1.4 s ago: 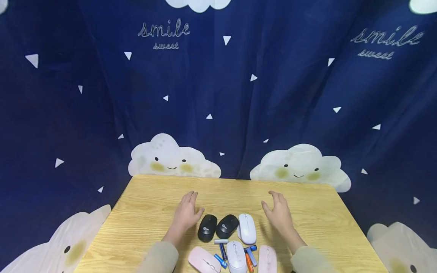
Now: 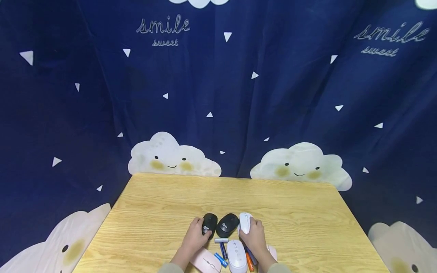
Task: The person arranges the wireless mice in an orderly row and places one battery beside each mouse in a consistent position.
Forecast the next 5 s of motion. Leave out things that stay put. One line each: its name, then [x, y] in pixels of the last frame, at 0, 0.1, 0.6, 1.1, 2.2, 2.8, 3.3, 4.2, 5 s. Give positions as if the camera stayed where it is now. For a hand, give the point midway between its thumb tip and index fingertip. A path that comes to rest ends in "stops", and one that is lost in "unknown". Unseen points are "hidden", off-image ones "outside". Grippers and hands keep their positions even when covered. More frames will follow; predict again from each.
white ergonomic wireless mouse: [245, 222] [245, 222] [255, 210] [276, 205] [285, 213] [287, 218] stops
black wireless mouse: [227, 225] [227, 225] [227, 225] [227, 225] [227, 225] [227, 225] [225, 224] [225, 223] [230, 216]
right hand: [247, 224] [247, 224] [258, 212] [280, 207] [289, 215] [265, 205] [230, 217] [226, 222] [232, 215]

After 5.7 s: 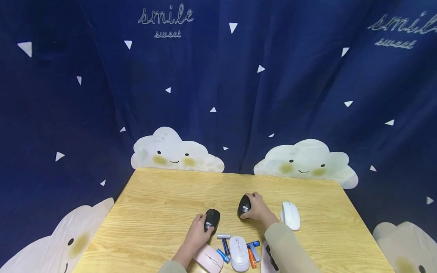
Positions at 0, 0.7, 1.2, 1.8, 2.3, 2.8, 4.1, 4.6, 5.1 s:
black wireless mouse: [212, 220] [213, 219] [213, 219] [213, 220] [213, 220] [212, 220] [215, 215] [214, 199] [209, 201]
right hand: [245, 205] [247, 207] [247, 208] [247, 208] [250, 207] [263, 230] [269, 249] stops

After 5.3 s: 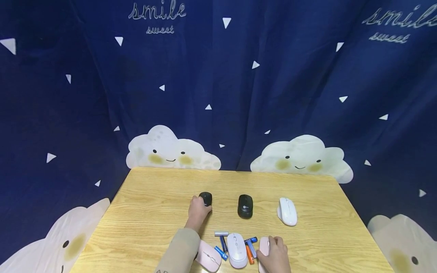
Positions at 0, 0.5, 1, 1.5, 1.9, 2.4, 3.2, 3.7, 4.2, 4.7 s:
pink wireless mouse: [264, 251] [264, 251] [265, 251] [264, 251] [265, 250] [285, 244] [291, 251] [290, 251] [296, 255] [296, 255]
left hand: [208, 205] [208, 203] [212, 219] [211, 257] stops

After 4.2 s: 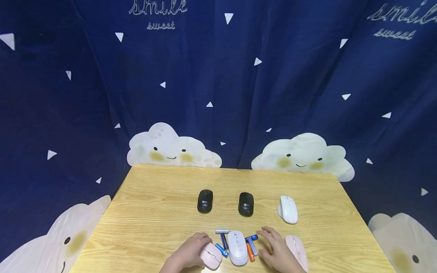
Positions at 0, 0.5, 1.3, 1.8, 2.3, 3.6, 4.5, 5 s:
black and blue battery: [252, 238] [247, 239] [248, 238] [250, 237] [258, 237] [266, 238] [271, 240] [271, 240]
orange and pale blue batteries: [252, 249] [251, 248] [252, 249] [254, 248] [261, 247] [268, 247] [274, 251] [274, 251]
right hand: [260, 240] [248, 247] [249, 247] [253, 246] [259, 246] [262, 237] [234, 239] [234, 241]

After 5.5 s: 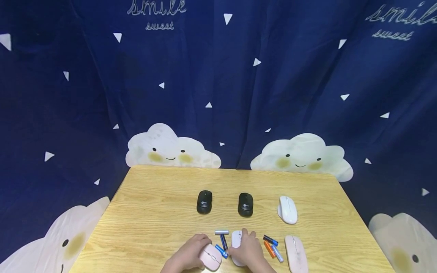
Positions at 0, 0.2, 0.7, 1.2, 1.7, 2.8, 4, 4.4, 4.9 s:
pink wireless mouse: [210, 257] [210, 257] [210, 257] [210, 258] [203, 239] [197, 243] hidden [197, 244] [197, 244]
left hand: [210, 255] [209, 255] [209, 256] [209, 256] [202, 244] [201, 243] unknown
right hand: [238, 240] [242, 239] [246, 240] [246, 240] [246, 240] [246, 240] [256, 221] [268, 231] [269, 238]

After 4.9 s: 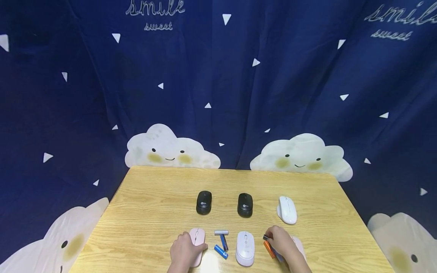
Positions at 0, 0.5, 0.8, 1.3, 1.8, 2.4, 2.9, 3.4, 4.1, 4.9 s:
black and blue battery: [267, 238] [266, 237] [272, 220] [299, 203] [300, 207] [298, 209] [298, 209] [298, 211] stops
right hand: [268, 239] [268, 236] [274, 221] [302, 204] [304, 209] [301, 211] [301, 211] [302, 209] [292, 206] [277, 242]

